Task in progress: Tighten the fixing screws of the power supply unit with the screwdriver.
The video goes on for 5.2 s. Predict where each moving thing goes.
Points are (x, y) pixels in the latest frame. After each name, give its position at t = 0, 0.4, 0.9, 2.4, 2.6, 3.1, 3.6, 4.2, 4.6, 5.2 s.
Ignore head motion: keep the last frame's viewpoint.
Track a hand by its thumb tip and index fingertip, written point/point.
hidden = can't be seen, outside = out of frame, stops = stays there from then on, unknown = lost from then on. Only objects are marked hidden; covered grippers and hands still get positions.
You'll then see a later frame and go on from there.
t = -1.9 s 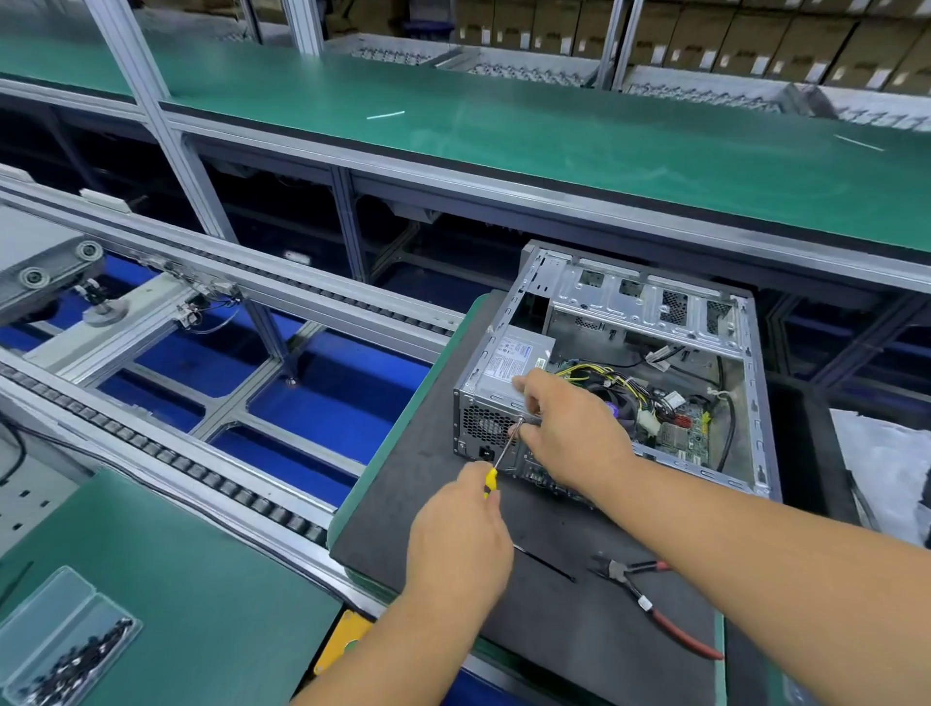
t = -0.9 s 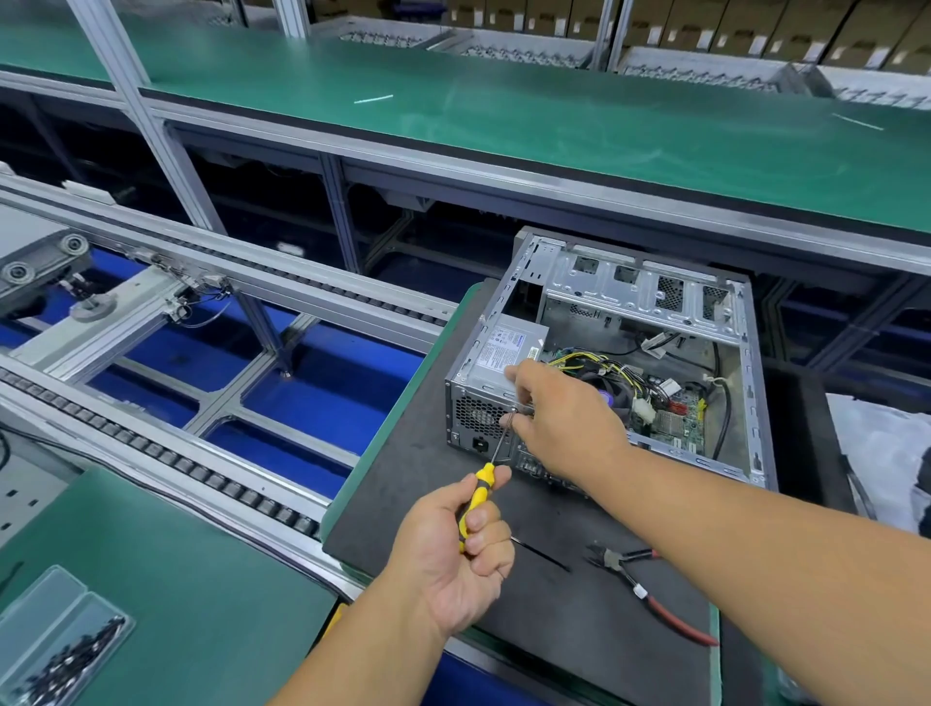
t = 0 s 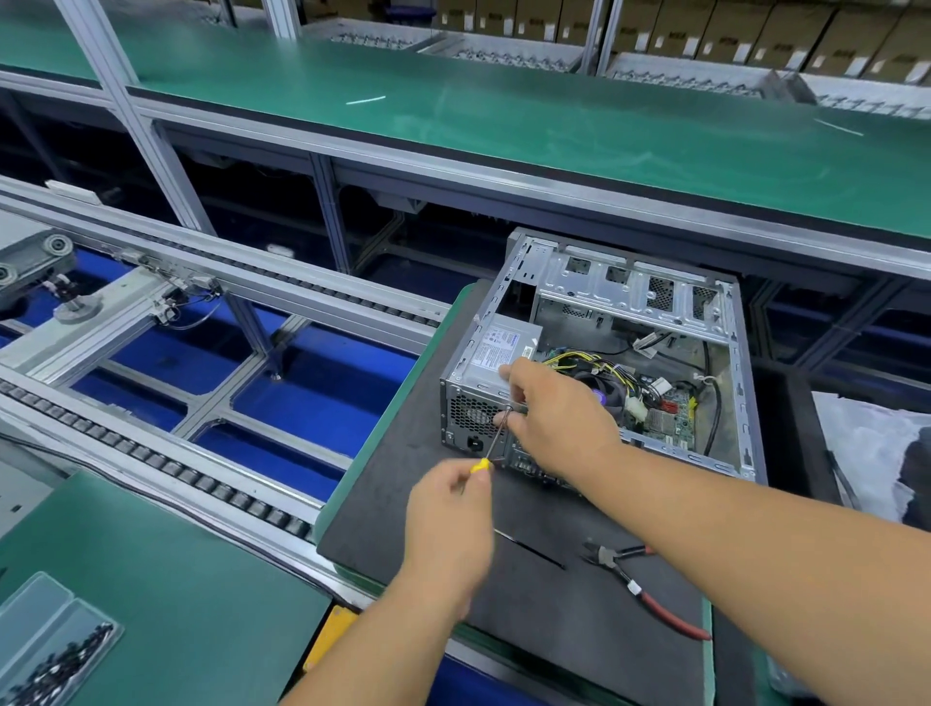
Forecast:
yellow and black screwdriver: (480, 469) (487, 467) (478, 469) (480, 467) (489, 476) (477, 464) (476, 468) (501, 529) (529, 575) (527, 573)
left hand: (476, 479)/(488, 477) (477, 477)/(490, 473) (480, 479)/(485, 472) (485, 457)/(483, 480) (496, 457)/(519, 476) (487, 458)/(484, 487) (470, 481)/(488, 516) (424, 530)/(449, 517) (453, 472)/(471, 467) (498, 470)/(495, 486)
right hand: (504, 416)/(522, 400) (505, 416)/(523, 399) (506, 416)/(524, 400) (514, 423)/(522, 405) (542, 431)/(524, 406) (487, 425)/(479, 441) (491, 422)/(475, 435) (499, 475)/(485, 494) (506, 528)/(491, 536) (506, 517)/(496, 529)

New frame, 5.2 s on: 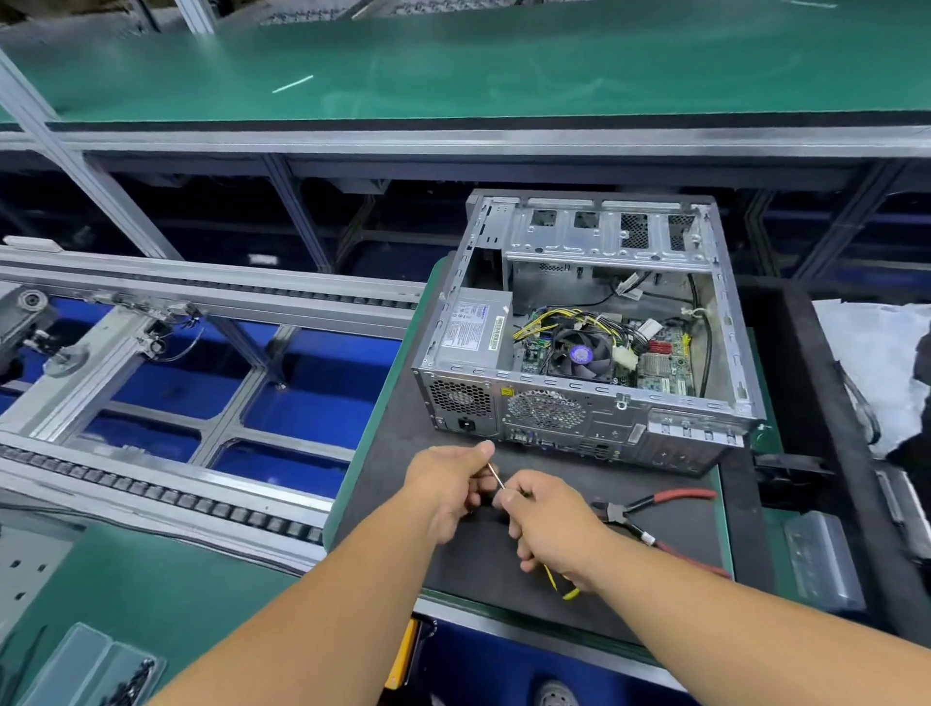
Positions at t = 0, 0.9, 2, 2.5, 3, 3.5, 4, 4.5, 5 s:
yellow and black screwdriver: (535, 546) (510, 524) (491, 503) (481, 500) stops
left hand: (492, 447)/(491, 464) (491, 456)/(499, 465) (483, 525)/(500, 559) (494, 530)/(467, 544) (481, 536)/(485, 554) (495, 530)/(479, 547) (473, 525)/(496, 540) (487, 531)/(493, 548) (504, 536)/(474, 543)
right hand: (506, 494)/(498, 508) (486, 471)/(490, 491) (494, 470)/(477, 478) (481, 463)/(489, 477) (489, 464)/(480, 471) (480, 464)/(488, 477) (485, 464)/(484, 471) (489, 463)/(481, 471) (489, 453)/(481, 465)

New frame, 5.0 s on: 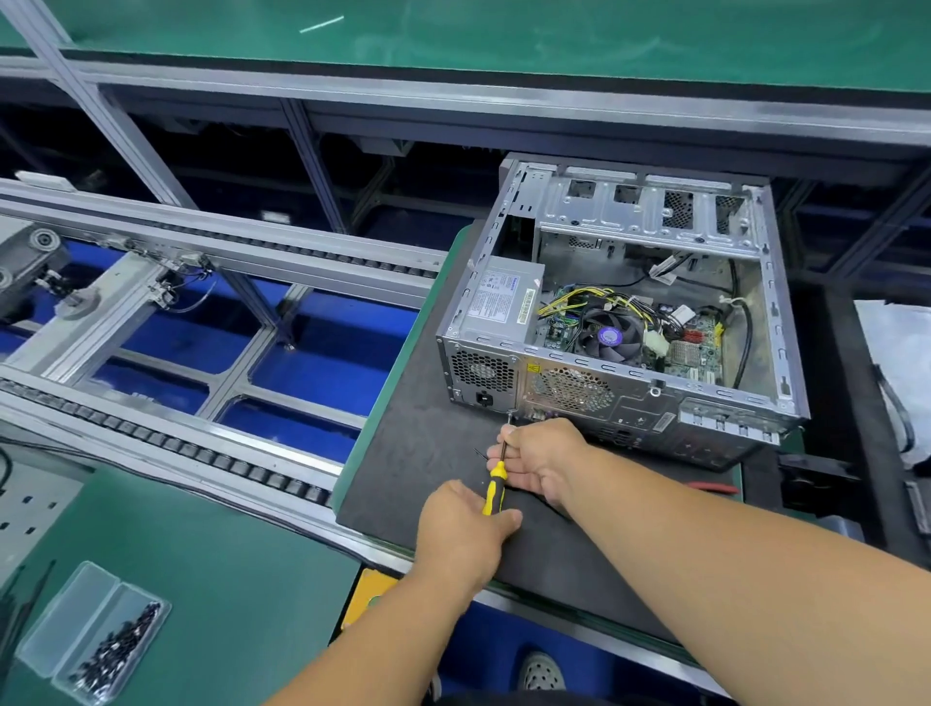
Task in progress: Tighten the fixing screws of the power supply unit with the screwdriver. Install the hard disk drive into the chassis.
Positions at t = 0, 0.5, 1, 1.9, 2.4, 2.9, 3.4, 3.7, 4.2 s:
yellow and black screwdriver: (498, 477) (497, 474) (505, 475) (498, 474) (418, 450) hidden hidden hidden hidden
red-handled cutting pliers: (708, 486) (708, 486) (708, 486) (708, 486) (656, 507) (713, 457) hidden hidden hidden
yellow and black power cable bundle: (592, 297) (592, 297) (592, 297) (592, 297) (592, 297) (592, 297) (634, 305) (630, 315) (629, 316)
left hand: (517, 515)/(485, 519) (505, 512)/(484, 514) (496, 507)/(500, 523) (491, 479)/(495, 466) (420, 474)/(411, 444) (463, 339)/(458, 320) (640, 302)/(617, 284) (609, 305)/(629, 297) (609, 300)/(629, 297)
right hand: (506, 431)/(498, 443) (503, 430)/(495, 443) (566, 447)/(553, 453) (574, 376)/(578, 360) (658, 535)/(681, 487) (707, 475)/(695, 466) (732, 279)/(711, 261) (704, 296)/(692, 277) (702, 298)/(682, 281)

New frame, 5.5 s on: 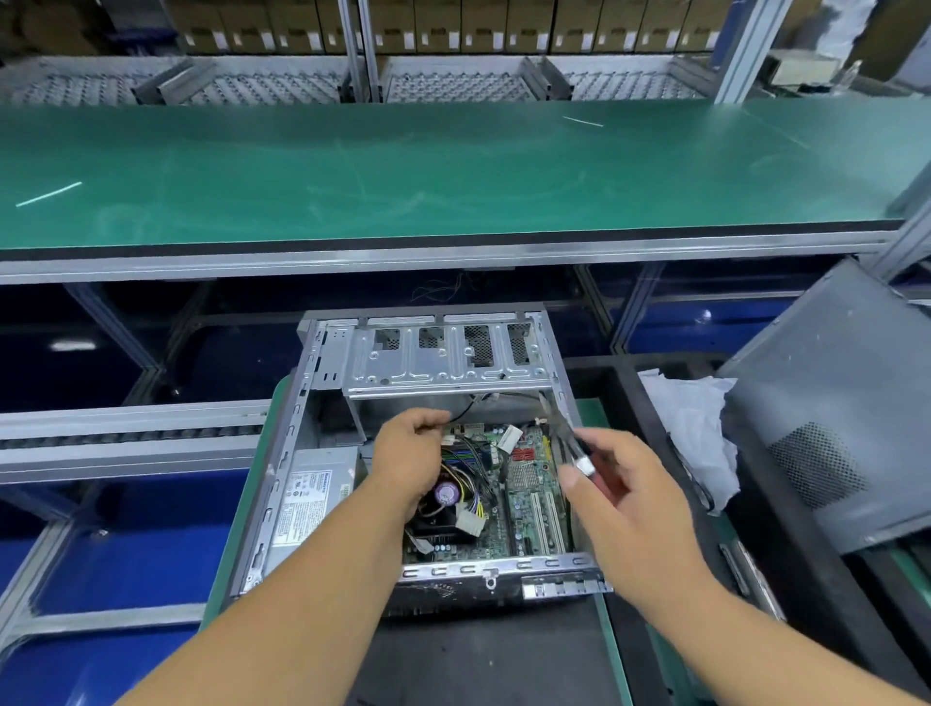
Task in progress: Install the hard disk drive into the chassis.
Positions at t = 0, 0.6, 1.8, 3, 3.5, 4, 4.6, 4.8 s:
red-handled cutting pliers: (580, 451) outside outside stops
black SATA cable: hidden hidden hidden hidden (400, 456) (399, 426) (321, 407) (426, 545)
yellow and black power cable bundle: (455, 475) (448, 466) (418, 477) (420, 406) (421, 417) (428, 444) stops
left hand: (434, 436)/(452, 418) (441, 518)/(426, 518) (218, 455)/(188, 418) (425, 418)/(433, 402) (408, 428)/(441, 379) (396, 383)/(411, 357) (332, 348)/(329, 322) (428, 434)/(430, 409)
right hand: (564, 478)/(567, 442) outside/(521, 703) outside (524, 468)/(503, 447) (516, 469)/(500, 448) (446, 517)/(448, 456) (476, 460)/(456, 432) (499, 454)/(446, 459)

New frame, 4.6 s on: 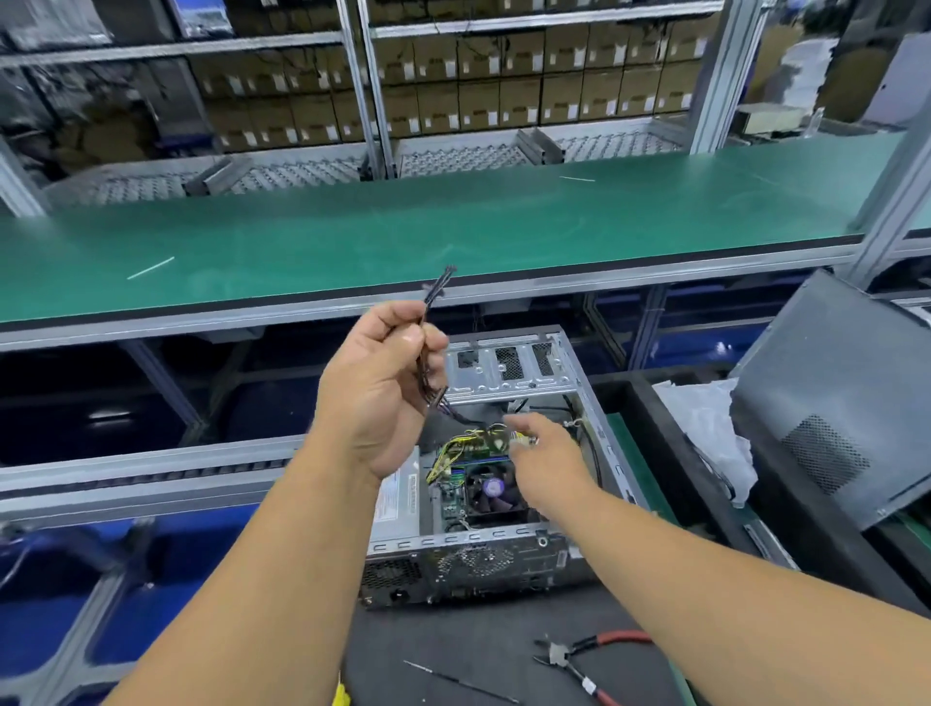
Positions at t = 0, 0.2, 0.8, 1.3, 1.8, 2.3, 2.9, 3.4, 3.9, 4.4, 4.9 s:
black SATA cable: (426, 371) (509, 443) (613, 627) (631, 635) (665, 622) (699, 608) stops
hard disk drive: (771, 546) (771, 546) (771, 546) (771, 546) (778, 541) (803, 403) (554, 398) (527, 429) (541, 443) (546, 433) (555, 430)
left hand: (423, 340)/(425, 318) (498, 388)/(501, 368) (559, 632)/(586, 624) (629, 625)/(637, 630) (719, 575)/(738, 539) (709, 427)/(713, 445) (531, 388)/(552, 394) (469, 414)/(468, 407) (510, 433)/(525, 448) (513, 419)/(529, 429) (520, 413)/(533, 426)
right hand: (521, 446)/(502, 424) (542, 425)/(503, 427) (723, 683)/(709, 635) (780, 590)/(758, 572) (780, 555)/(791, 537) (859, 393)/(833, 384) (599, 424)/(591, 389) (530, 446)/(511, 445) (548, 450)/(536, 453) (555, 443)/(549, 450) (546, 443)/(543, 441)

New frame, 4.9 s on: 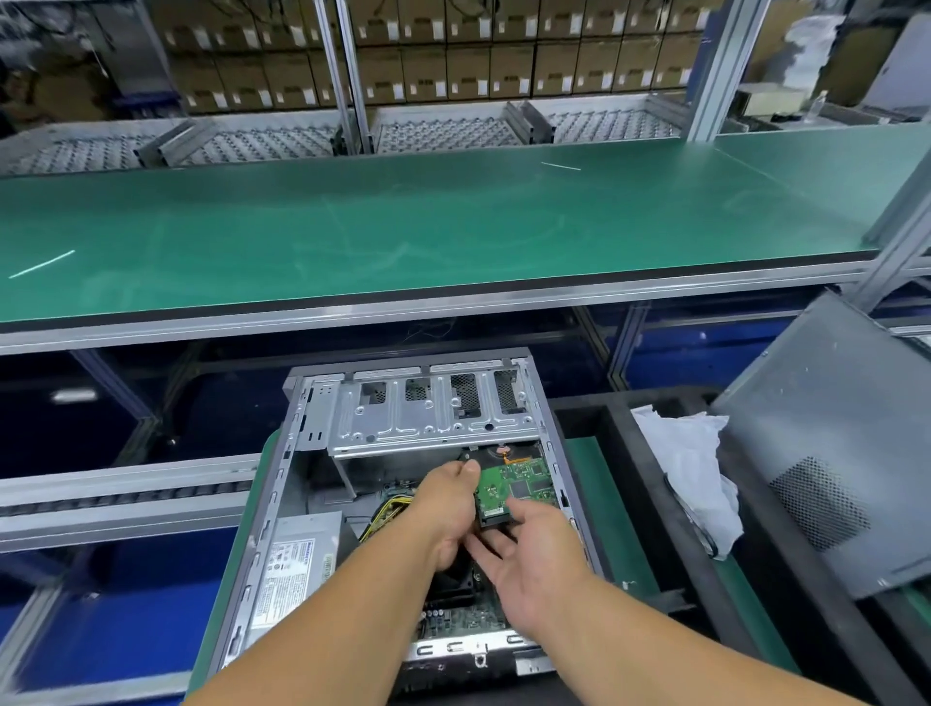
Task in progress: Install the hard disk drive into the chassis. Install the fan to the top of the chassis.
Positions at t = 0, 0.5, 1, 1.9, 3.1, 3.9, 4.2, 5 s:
hard disk drive: (512, 483) (484, 462) (497, 455) stops
left hand: (472, 462)/(488, 475) (459, 486)/(468, 470) (454, 506)/(445, 469) outside outside outside outside outside
right hand: (497, 509)/(495, 505) (495, 468)/(485, 462) (546, 621)/(521, 622) outside outside outside outside outside

